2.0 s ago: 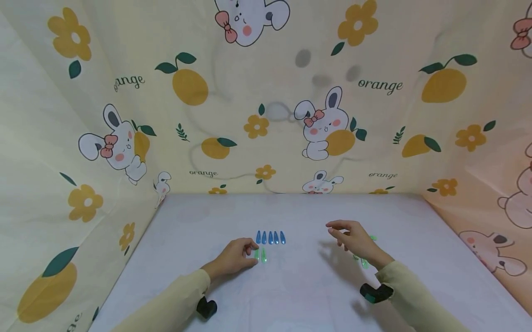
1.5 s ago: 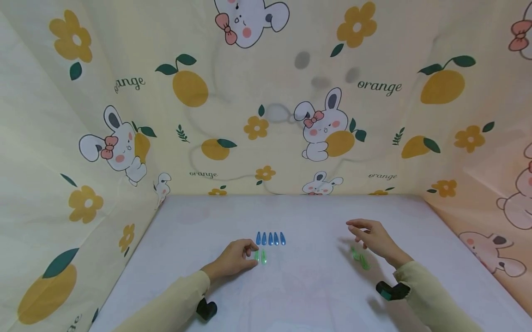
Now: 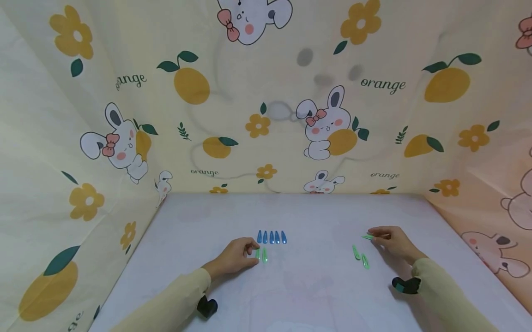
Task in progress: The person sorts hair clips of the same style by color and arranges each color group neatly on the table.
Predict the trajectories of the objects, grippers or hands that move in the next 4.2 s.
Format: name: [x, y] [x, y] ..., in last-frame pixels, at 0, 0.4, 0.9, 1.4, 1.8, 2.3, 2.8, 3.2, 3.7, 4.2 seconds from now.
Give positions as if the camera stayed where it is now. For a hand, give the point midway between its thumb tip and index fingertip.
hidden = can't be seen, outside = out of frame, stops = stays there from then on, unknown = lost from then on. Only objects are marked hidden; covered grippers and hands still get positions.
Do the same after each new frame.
green snap hair clip: [367, 237] [368, 238] [368, 237] [363, 233] [352, 233] [338, 231] [322, 232] [312, 235] [295, 241] [276, 252]
right hand: [375, 236] [375, 238] [374, 238] [368, 234] [355, 232] [342, 230] [326, 231] [316, 233] [299, 240] [281, 251]

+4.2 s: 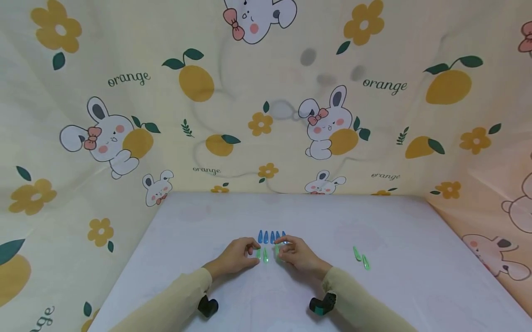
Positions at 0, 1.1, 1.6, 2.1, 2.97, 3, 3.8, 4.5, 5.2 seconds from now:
right hand: [282, 249] [275, 252] [277, 252] [277, 249] [301, 241] [303, 241] [336, 239] [358, 240] [370, 254]

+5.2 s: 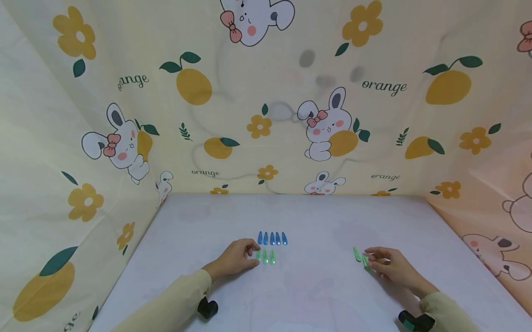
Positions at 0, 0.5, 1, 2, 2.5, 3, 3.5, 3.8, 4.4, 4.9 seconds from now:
green snap hair clip: [365, 262] [366, 260] [368, 258] [354, 246] [339, 243] [321, 243] [306, 245] [299, 248] [283, 253] [280, 255]
right hand: [370, 257] [369, 258] [370, 256] [358, 244] [343, 241] [326, 241] [311, 245] [304, 247] [288, 249] [284, 254]

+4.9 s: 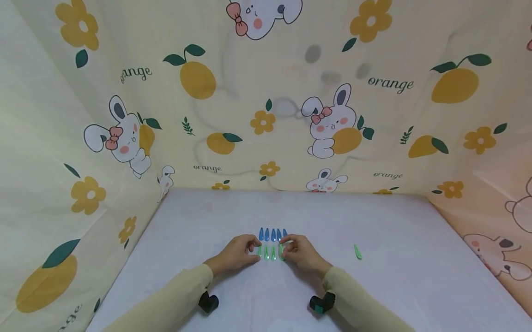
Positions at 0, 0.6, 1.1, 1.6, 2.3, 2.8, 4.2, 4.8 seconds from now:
right hand: [286, 250] [285, 251] [284, 252] [287, 245] [312, 239] [328, 238] [362, 252] [360, 251]

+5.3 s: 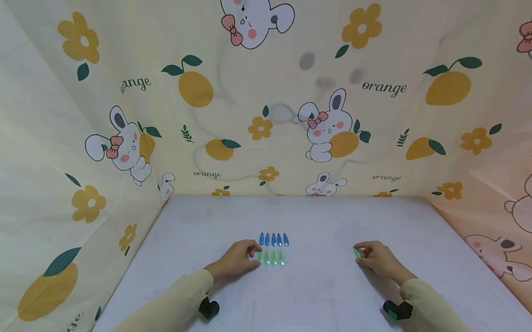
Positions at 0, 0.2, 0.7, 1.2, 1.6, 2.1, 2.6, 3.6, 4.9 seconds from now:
green snap hair clip: [357, 253] [358, 253] [359, 251] [353, 248] [345, 248] [332, 249] [317, 252] [290, 255] [287, 257]
right hand: [360, 255] [361, 254] [363, 251] [357, 248] [348, 247] [336, 247] [321, 248] [295, 252] [292, 256]

